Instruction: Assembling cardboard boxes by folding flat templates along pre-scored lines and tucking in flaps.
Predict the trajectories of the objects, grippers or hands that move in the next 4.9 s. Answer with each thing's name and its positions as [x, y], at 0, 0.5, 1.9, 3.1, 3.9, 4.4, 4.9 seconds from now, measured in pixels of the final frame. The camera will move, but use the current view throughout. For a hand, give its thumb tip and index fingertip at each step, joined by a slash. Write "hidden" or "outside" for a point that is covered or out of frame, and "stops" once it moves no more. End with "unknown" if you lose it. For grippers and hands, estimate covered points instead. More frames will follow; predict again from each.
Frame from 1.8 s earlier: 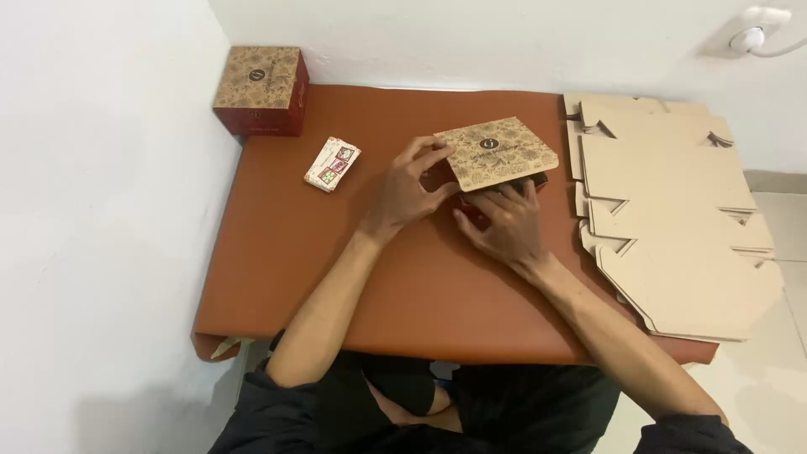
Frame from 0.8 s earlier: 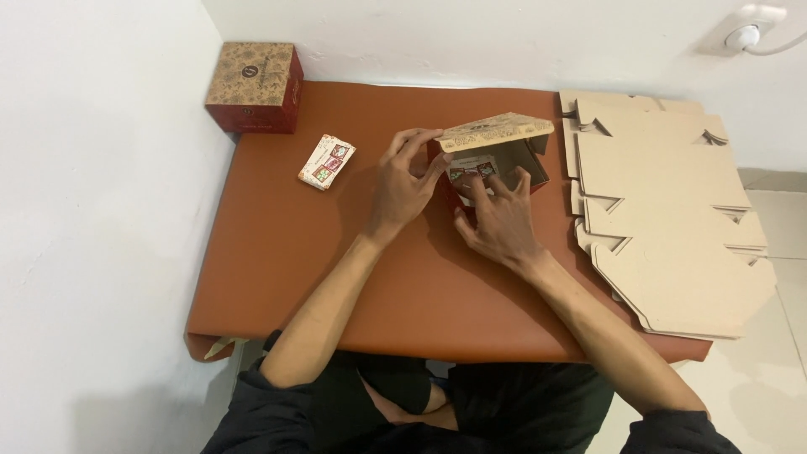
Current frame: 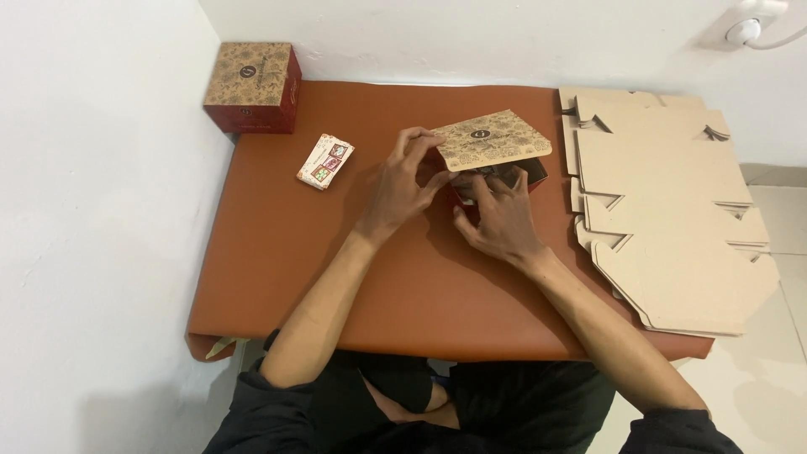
left hand: [455, 174]/[446, 143] [454, 163]/[435, 137] [449, 162]/[432, 140] [448, 165]/[430, 141] [455, 181]/[438, 151] [439, 166]/[451, 146] [450, 168]/[452, 159]
right hand: [458, 209]/[463, 184] [460, 205]/[461, 180] [459, 205]/[453, 185] [460, 198]/[468, 180] [455, 198]/[470, 192] [467, 198]/[475, 186] [449, 192]/[468, 186]

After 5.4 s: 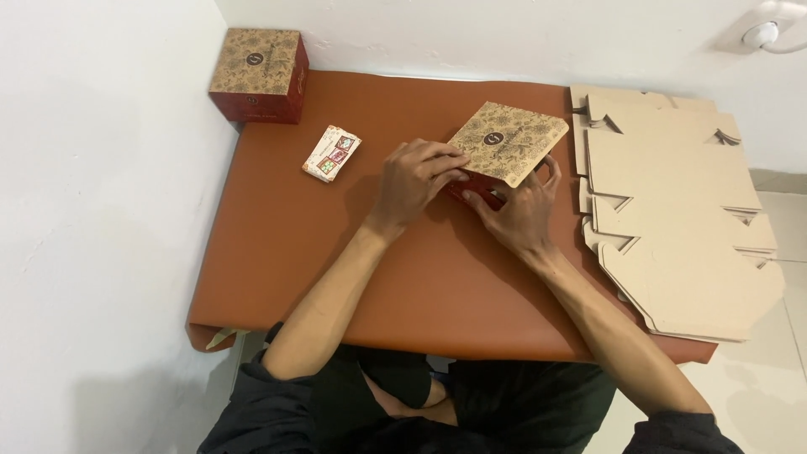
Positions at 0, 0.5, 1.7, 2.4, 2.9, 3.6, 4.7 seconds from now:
left hand: [462, 170]/[468, 160] [465, 173]/[471, 165] [438, 173]/[464, 155] [426, 181]/[460, 144] [428, 185]/[462, 149] [461, 194]/[476, 140] [451, 195]/[464, 139]
right hand: [462, 186]/[482, 189] [462, 187]/[485, 188] [472, 193]/[481, 170] [464, 196]/[487, 201] [474, 186]/[502, 215] [478, 180]/[496, 206] [479, 196]/[493, 196]

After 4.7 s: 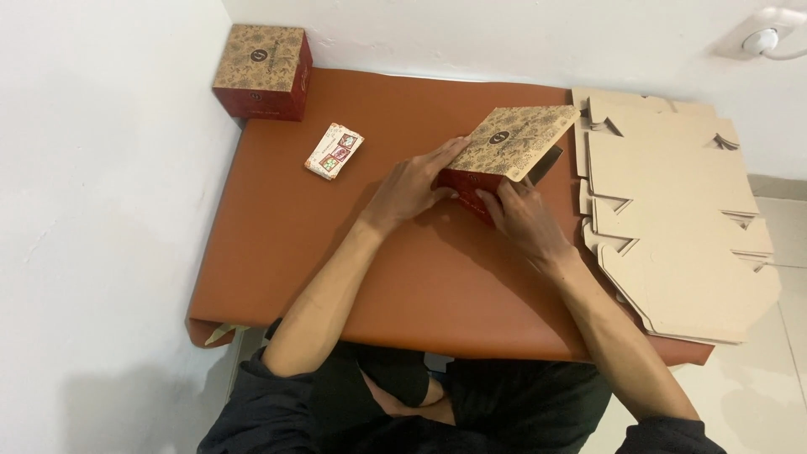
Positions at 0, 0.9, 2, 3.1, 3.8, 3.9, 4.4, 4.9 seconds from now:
red cardboard box with patterned tan lid: [503, 160] [509, 161] [511, 181] [513, 175] [507, 164] [497, 161] [481, 159] [476, 156]
left hand: [454, 194]/[468, 139] [462, 191]/[476, 145] [447, 173]/[462, 138] [439, 145]/[456, 130] [470, 194]/[488, 156] [455, 175]/[473, 144] [425, 173]/[454, 130] [429, 171]/[451, 127]
right hand: [482, 196]/[496, 196] [465, 195]/[504, 159] [449, 228]/[484, 215] [459, 216]/[475, 172] [458, 211]/[477, 190] [483, 209]/[487, 189] [541, 177]/[528, 139] [522, 192]/[526, 126]

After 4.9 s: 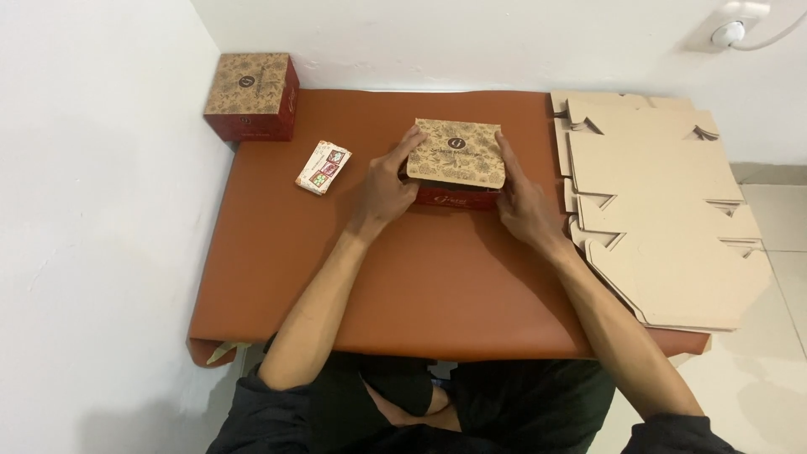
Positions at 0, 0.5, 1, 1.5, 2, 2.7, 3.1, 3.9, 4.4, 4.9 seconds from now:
red cardboard box with patterned tan lid: [455, 163] [457, 164] [459, 165] [457, 164] [459, 163] [455, 164] [453, 165] [454, 140] [448, 134] [457, 139]
left hand: [411, 181]/[429, 136] [407, 178]/[427, 136] [410, 179]/[430, 137] [408, 177]/[428, 134] [409, 185]/[429, 140] [428, 183]/[445, 165] [423, 199]/[444, 166] [427, 163]/[417, 149] [423, 160]/[418, 158] [428, 167]/[420, 169]
right hand: [503, 195]/[499, 131] [521, 162]/[524, 122] [500, 178]/[503, 141] [502, 189]/[486, 154] [479, 188]/[469, 168] [473, 187]/[465, 173] [468, 194]/[461, 174] [485, 177]/[491, 165] [476, 179]/[484, 148] [476, 173]/[484, 171]

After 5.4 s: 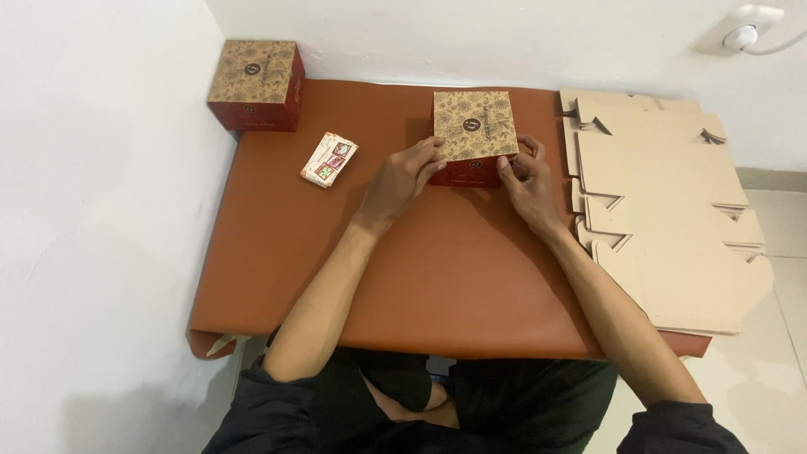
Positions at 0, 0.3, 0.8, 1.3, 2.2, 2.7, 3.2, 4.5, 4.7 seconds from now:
red cardboard box with patterned tan lid: [473, 136] [473, 136] [472, 138] [474, 138] [463, 147] [471, 157] stops
left hand: [443, 164]/[437, 166] [443, 164]/[436, 166] [440, 165]/[434, 166] [441, 162]/[434, 167] [411, 152]/[424, 144] [447, 180]/[459, 163] [443, 178]/[455, 168] [439, 182]/[450, 173] [437, 184]/[450, 173]
right hand: [492, 161]/[494, 171] [481, 172]/[494, 171] [519, 150]/[514, 176] [489, 170]/[498, 174] [500, 162]/[486, 150] [492, 172]/[490, 162] [496, 167]/[488, 158] stops

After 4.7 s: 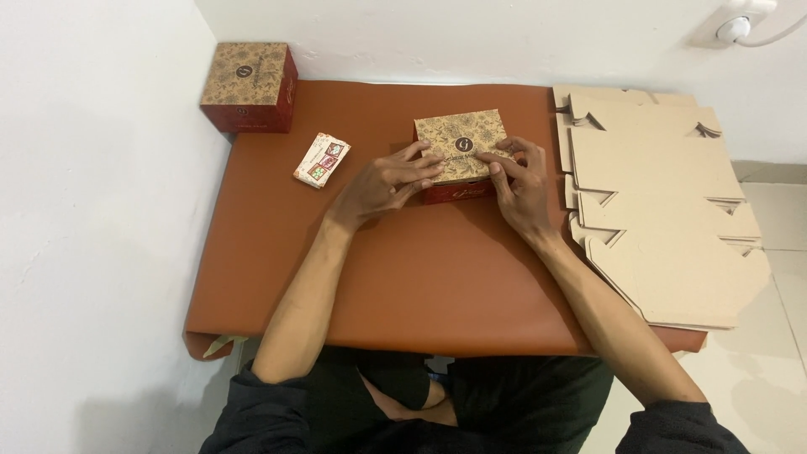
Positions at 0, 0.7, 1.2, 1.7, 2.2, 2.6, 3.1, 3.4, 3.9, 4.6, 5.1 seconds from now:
red cardboard box with patterned tan lid: [462, 155] [460, 149] [461, 151] [463, 154] [462, 153] [412, 95] [239, 72] [236, 60] stops
flat cardboard box template: [664, 208] [664, 208] [664, 208] [664, 208] [664, 208] [664, 208] [664, 208] [664, 208] [668, 212] [668, 204] [620, 121]
left hand: [431, 182]/[443, 171] [443, 192]/[454, 171] [439, 188]/[459, 175] [452, 206]/[440, 123] [441, 206]/[437, 130] [421, 154]/[371, 95] [288, 107]/[220, 97] [303, 115]/[286, 103] [359, 126]/[350, 120] [398, 143]/[388, 136] [439, 173]/[438, 123]
right hand: [490, 161]/[478, 153] [501, 156]/[480, 141] [472, 176]/[469, 149] [507, 159]/[503, 124] [490, 167]/[498, 131] [504, 165]/[521, 125] [482, 180]/[490, 149] [479, 182]/[486, 152] [561, 181]/[595, 160] [588, 153]/[593, 172] [573, 142]/[558, 134]

